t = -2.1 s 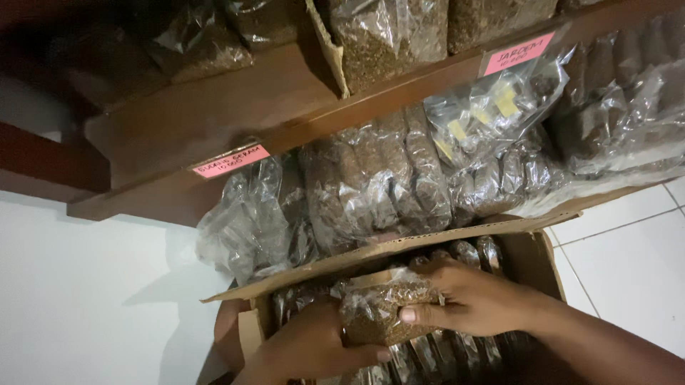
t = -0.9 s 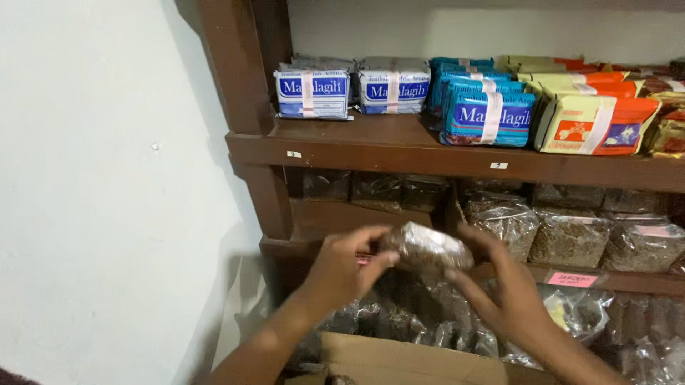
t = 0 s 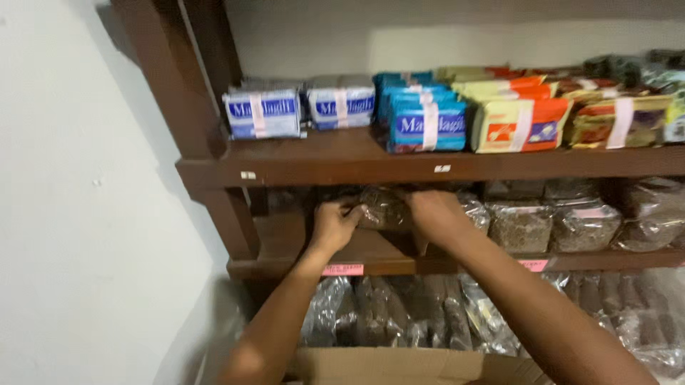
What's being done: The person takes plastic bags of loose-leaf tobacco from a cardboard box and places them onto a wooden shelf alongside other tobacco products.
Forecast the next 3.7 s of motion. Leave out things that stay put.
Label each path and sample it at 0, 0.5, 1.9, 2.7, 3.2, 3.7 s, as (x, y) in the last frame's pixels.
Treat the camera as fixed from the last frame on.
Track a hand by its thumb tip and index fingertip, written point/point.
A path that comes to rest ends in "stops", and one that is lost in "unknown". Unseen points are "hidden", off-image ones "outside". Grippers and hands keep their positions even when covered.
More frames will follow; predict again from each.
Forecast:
clear plastic bag of loose tobacco: (383, 209) (381, 212) (382, 208) (373, 205) (369, 206) (375, 207)
left hand: (360, 208)/(361, 206) (368, 225)/(363, 217) (364, 222)/(362, 217) (365, 224)/(363, 221) (364, 222)/(358, 217) (368, 214)/(364, 194)
right hand: (413, 213)/(416, 218) (406, 219)/(409, 219) (399, 219)/(399, 220) (386, 220)/(388, 217) (380, 219)/(383, 217) (394, 215)/(394, 221)

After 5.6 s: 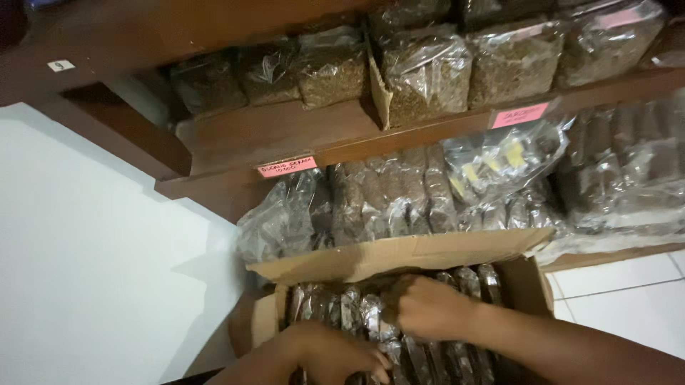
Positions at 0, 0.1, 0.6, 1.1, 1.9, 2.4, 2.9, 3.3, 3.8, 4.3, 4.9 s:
clear plastic bag of loose tobacco: hidden hidden (396, 321) (408, 318) (403, 305) (393, 298) (392, 308) (391, 300) (386, 302) (399, 309) (387, 311)
left hand: outside outside/(372, 382) (387, 304)/(372, 299) (407, 351)/(397, 301) (393, 324)/(371, 319) (394, 321)/(380, 311) (389, 340)/(355, 326) (397, 320)/(369, 307) (397, 322)/(389, 315) (394, 336)/(359, 332) (369, 277)/(343, 298)
right hand: (396, 317)/(406, 321) (421, 313)/(429, 325) (407, 319)/(414, 309) (420, 329)/(431, 307) (423, 322)/(431, 308) (407, 310)/(427, 303) (400, 321)/(381, 286) (403, 305)/(393, 290) (406, 303)/(392, 288) (404, 312)/(395, 298) (408, 292)/(398, 295)

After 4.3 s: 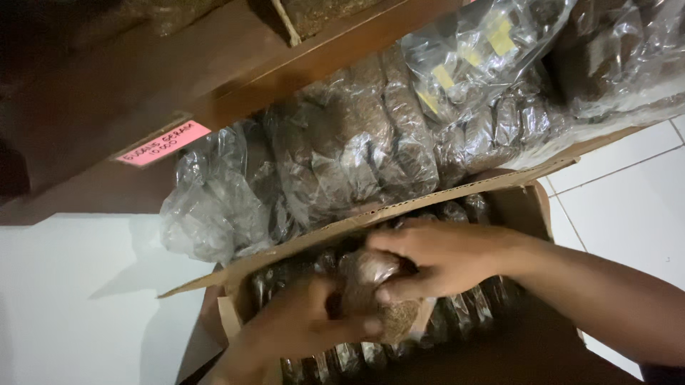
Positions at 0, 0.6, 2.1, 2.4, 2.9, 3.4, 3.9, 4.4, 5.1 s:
clear plastic bag of loose tobacco: (380, 292) (366, 299) (372, 318) (376, 300) (375, 298) (375, 298) (359, 298) (159, 313) (17, 13)
left hand: (380, 327)/(336, 327) (333, 267)/(306, 297) (341, 285)/(366, 277) (322, 278)/(345, 244) (361, 309)/(315, 319) (360, 305)/(309, 316) (332, 330)/(325, 311) outside/(47, 312) (14, 34)/(28, 43)
right hand: (385, 301)/(372, 279) (387, 272)/(378, 262) (400, 312)/(384, 292) (399, 295)/(392, 275) (397, 297)/(399, 272) (396, 297)/(394, 272) (383, 321)/(353, 280) (265, 270)/(172, 248) (15, 47)/outside

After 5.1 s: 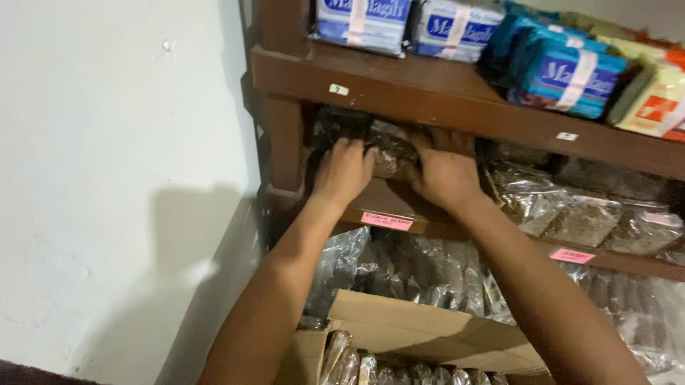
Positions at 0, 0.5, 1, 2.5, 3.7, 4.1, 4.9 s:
clear plastic bag of loose tobacco: (392, 153) (385, 155) (381, 153) (391, 151) (392, 157) (396, 156) (422, 169)
left hand: (373, 152)/(360, 153) (365, 163)/(354, 151) (372, 168)/(358, 155) (371, 166)/(364, 153) (374, 169)/(352, 144) (374, 169)/(345, 140) outside
right hand: (402, 167)/(418, 159) (409, 172)/(419, 166) (395, 183)/(402, 159) (407, 176)/(409, 157) (404, 169)/(418, 173) (413, 172)/(421, 175) outside

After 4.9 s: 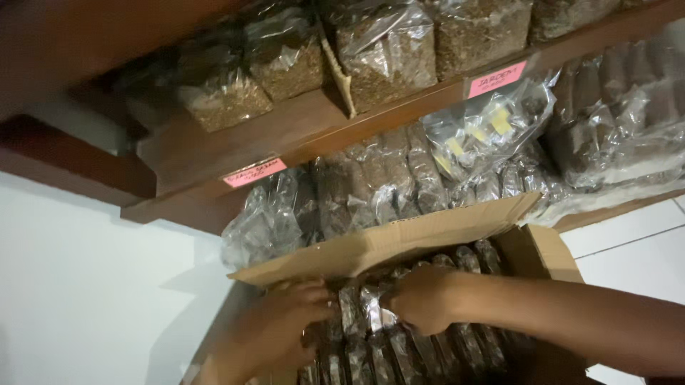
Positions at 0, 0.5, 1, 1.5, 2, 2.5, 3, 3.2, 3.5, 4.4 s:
clear plastic bag of loose tobacco: hidden (350, 314) (380, 313) (374, 299) (375, 299) (380, 299) (377, 296) (375, 291) (378, 289) (377, 279)
left hand: (313, 355)/(336, 322) (336, 341)/(334, 303) (395, 308)/(367, 309) (366, 318)/(361, 306) (373, 331)/(379, 276) (377, 323)/(390, 302) (372, 298)/(354, 296) (360, 293)/(320, 302) (362, 316)/(380, 271) (371, 320)/(390, 271)
right hand: (421, 312)/(378, 305) (400, 318)/(369, 292) (400, 319)/(383, 287) (399, 318)/(385, 284) (395, 315)/(405, 296) (389, 304)/(413, 298) (391, 305)/(405, 291) (397, 309)/(404, 290) (398, 300)/(415, 288) (403, 307)/(417, 297)

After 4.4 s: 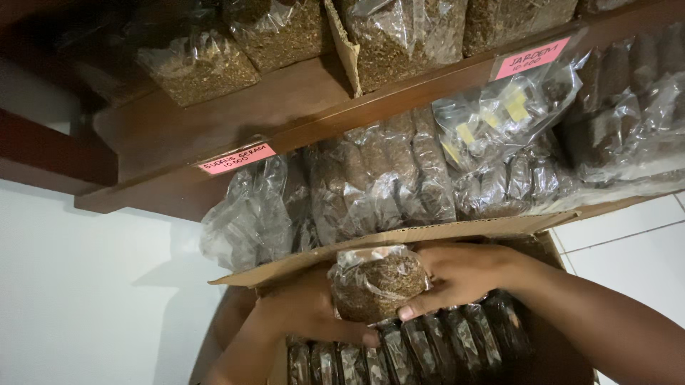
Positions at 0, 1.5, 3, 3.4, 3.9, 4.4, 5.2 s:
clear plastic bag of loose tobacco: (378, 284) (377, 292) (365, 293) (365, 293) (366, 293) (365, 293) (336, 290)
left hand: (372, 337)/(392, 274) (373, 321)/(391, 261) (347, 308)/(375, 265) (348, 307)/(381, 258) (346, 303)/(370, 252) (345, 303)/(373, 246) (346, 316)/(326, 315)
right hand: (406, 318)/(420, 303) (402, 320)/(427, 312) (394, 319)/(416, 303) (395, 320)/(416, 303) (394, 315)/(419, 303) (392, 317)/(418, 303) (368, 340)/(345, 282)

